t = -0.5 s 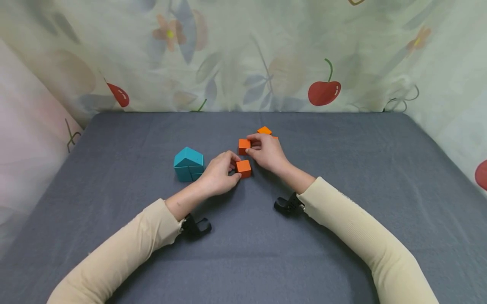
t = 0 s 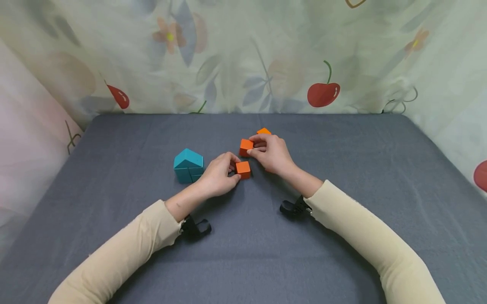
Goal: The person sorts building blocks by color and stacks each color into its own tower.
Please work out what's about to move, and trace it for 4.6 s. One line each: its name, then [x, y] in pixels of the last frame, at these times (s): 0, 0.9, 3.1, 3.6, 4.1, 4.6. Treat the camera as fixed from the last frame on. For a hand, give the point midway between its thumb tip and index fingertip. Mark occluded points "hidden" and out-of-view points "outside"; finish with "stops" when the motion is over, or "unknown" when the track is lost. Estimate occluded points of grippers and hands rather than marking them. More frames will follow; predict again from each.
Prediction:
orange cube block: [246, 148] [260, 164] [257, 172] stops
orange cube block: hidden [272, 143] [272, 145] [270, 145] [262, 145] [252, 156]
right hand: [249, 146] [261, 162] [271, 141] [271, 144] [264, 144] [253, 153]

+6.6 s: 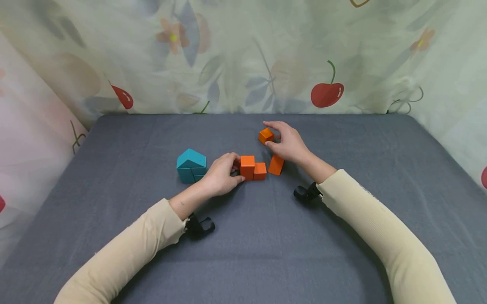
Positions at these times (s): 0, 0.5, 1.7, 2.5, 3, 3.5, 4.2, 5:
light orange cube block: [266, 136] [263, 142] [264, 153] [262, 161] [261, 163] stops
right hand: [264, 134] [264, 140] [263, 150] [262, 160] [261, 161] [263, 164] [272, 166] [276, 165]

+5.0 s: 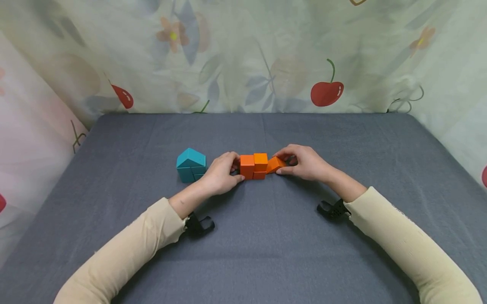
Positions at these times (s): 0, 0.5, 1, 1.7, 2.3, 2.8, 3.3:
orange triangular block: [275, 165] [275, 154] [271, 146] [255, 147] [252, 154] stops
right hand: [275, 164] [277, 155] [273, 148] [258, 148] [253, 154] stops

